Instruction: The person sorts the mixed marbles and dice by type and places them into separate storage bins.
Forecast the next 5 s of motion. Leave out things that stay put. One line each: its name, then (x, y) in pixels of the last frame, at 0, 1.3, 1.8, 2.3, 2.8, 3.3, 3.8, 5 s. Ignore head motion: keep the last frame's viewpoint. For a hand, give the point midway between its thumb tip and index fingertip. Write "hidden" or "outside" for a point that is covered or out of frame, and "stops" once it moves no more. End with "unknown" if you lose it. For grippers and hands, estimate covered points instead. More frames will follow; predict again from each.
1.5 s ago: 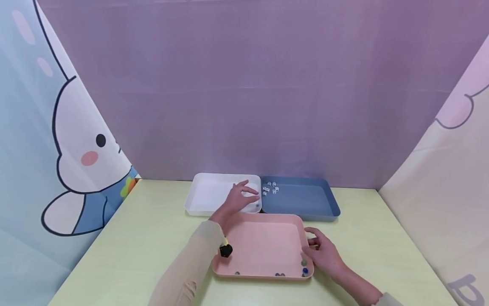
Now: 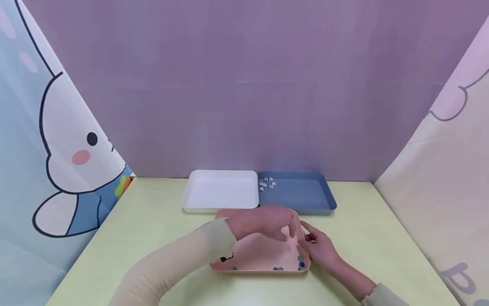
gray-green glass marble: (300, 258) (300, 258) (288, 234) (268, 201) (259, 190) (258, 186) hidden hidden
left hand: (288, 240) (291, 264) (286, 234) (267, 203) (257, 189) (256, 185) (256, 188) (257, 205)

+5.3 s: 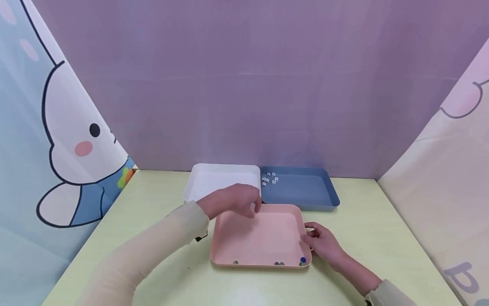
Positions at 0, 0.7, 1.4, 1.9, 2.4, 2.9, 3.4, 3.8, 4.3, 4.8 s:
small clear glass marble: (235, 262) (235, 262) (243, 249) (248, 239) (253, 212) (256, 195) (259, 185) (259, 184) (254, 199) (254, 199)
left hand: (254, 216) (232, 257) (234, 263) (243, 243) (249, 213) (256, 197) (258, 186) (258, 184) (258, 188) (257, 189)

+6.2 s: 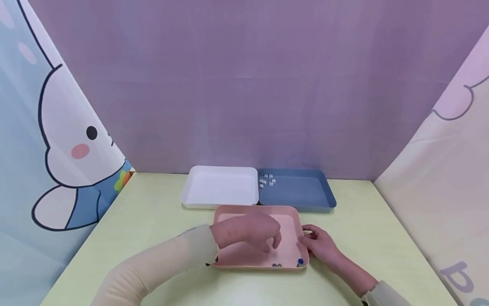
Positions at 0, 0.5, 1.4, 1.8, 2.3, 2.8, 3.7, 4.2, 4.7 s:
small gray glass marble: (274, 265) (274, 265) hidden hidden (278, 242) (267, 215) (256, 190) (256, 189) (252, 201)
left hand: (269, 251) (273, 263) (279, 267) (279, 262) (275, 242) (265, 217) (255, 191) stops

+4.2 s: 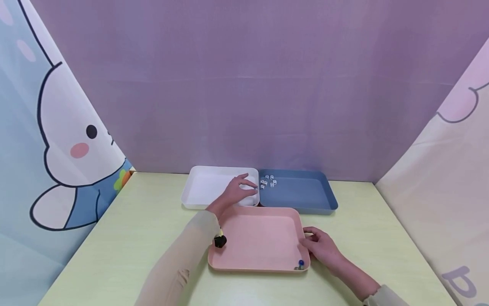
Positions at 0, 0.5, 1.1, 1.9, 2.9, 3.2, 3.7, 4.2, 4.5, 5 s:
small gray glass marble: (257, 190) (253, 202) hidden hidden hidden hidden hidden hidden hidden hidden
small greenish glass marble: (296, 269) (296, 269) (296, 269) (296, 269) (293, 257) (293, 255) (276, 218) (259, 191) stops
left hand: (256, 190) (256, 192) (268, 201) (294, 253) (292, 269) (289, 261) (275, 220) (259, 193) stops

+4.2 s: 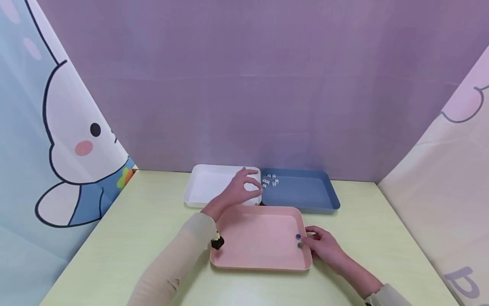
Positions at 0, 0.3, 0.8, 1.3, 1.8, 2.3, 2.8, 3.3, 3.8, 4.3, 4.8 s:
small greenish glass marble: (262, 190) (260, 188) (259, 189) (256, 201) hidden hidden hidden hidden hidden hidden hidden
blue glass marble: (298, 236) (298, 236) (298, 236) (298, 236) (298, 236) (298, 236) (298, 236) (298, 236) (299, 238) (299, 238) (290, 225)
left hand: (261, 192) (258, 189) (258, 190) (258, 191) (259, 193) (262, 196) (290, 220) (299, 234) (299, 241) (298, 242) (288, 227)

